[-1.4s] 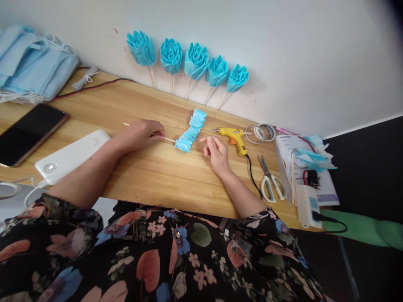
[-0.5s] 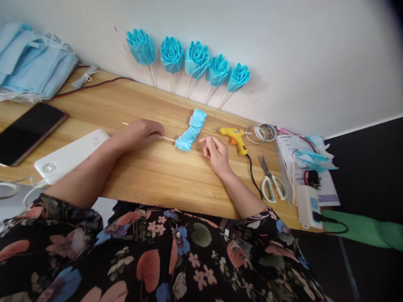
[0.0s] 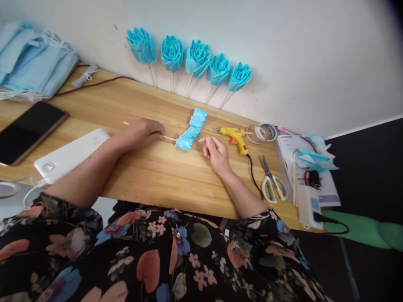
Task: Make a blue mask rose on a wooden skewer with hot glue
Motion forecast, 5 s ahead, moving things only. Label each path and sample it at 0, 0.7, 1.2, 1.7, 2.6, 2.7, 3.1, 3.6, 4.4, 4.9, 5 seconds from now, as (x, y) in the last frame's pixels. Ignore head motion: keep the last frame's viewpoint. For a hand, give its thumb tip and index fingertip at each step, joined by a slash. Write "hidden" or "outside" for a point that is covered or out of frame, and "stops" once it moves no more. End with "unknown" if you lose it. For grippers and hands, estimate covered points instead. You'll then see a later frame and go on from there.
right hand: (207, 136)/(198, 142) (206, 137)/(197, 143) (206, 137)/(197, 143) (206, 137)/(197, 143) (205, 137)/(197, 143) (206, 137)/(197, 143) (206, 137)/(197, 143) (206, 138)/(198, 143) (209, 136)/(201, 141) (214, 132)/(206, 137) (209, 132)/(203, 137)

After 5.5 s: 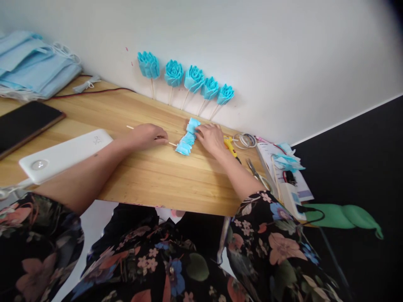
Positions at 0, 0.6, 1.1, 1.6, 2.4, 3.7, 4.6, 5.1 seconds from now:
yellow hot glue gun: (230, 146) (230, 146) (230, 146) (230, 146) (230, 146) (243, 111) (212, 139) (212, 139)
pleated blue mask strip: (189, 137) (203, 112) (207, 99) (212, 102) (191, 132) stops
right hand: (195, 133)/(195, 133) (227, 83)/(223, 91) (236, 71)/(230, 80) (239, 70)/(231, 78) (265, 68)/(252, 65) (244, 114)/(233, 117) (211, 142)/(205, 150) (211, 142)/(206, 150)

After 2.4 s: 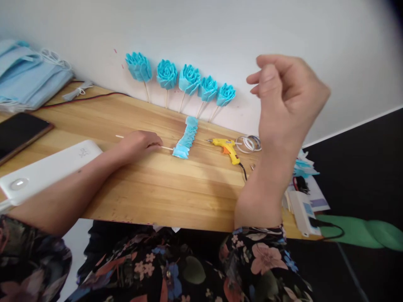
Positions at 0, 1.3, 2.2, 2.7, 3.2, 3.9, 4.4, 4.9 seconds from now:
yellow hot glue gun: (227, 148) (245, 115) (210, 147) (210, 146) (208, 147) (209, 145) (211, 144) (208, 147)
right hand: (268, 67)/(251, 63) (246, 119)/(233, 121) (208, 151)/(204, 157) (208, 150)/(204, 158) (208, 150)/(205, 157) (207, 150)/(206, 157) (208, 149)/(206, 156) (204, 152)/(203, 158)

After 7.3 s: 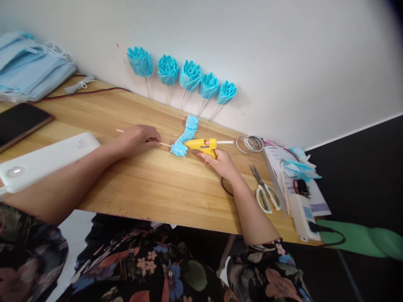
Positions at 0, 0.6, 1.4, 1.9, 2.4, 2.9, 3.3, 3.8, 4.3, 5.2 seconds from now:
right hand: (199, 154)/(201, 156) (200, 154)/(202, 158) (200, 154)/(202, 158) (200, 154)/(202, 158) (200, 154)/(201, 156) (203, 154)/(203, 157) (206, 147)/(203, 155) stops

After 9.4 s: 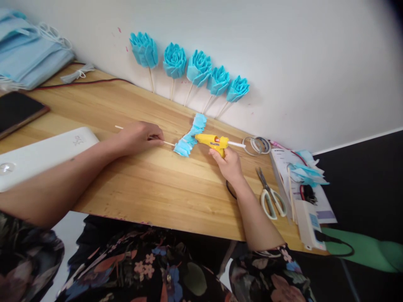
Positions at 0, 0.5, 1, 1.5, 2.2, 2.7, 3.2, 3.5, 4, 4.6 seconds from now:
right hand: (210, 149)/(211, 153) (210, 149)/(212, 153) (209, 150)/(210, 154) (209, 150)/(211, 154) (208, 151)/(209, 154) (207, 151)/(209, 154) (207, 151)/(209, 154) (206, 152)/(212, 157) (205, 152)/(210, 158) (205, 156)/(203, 152)

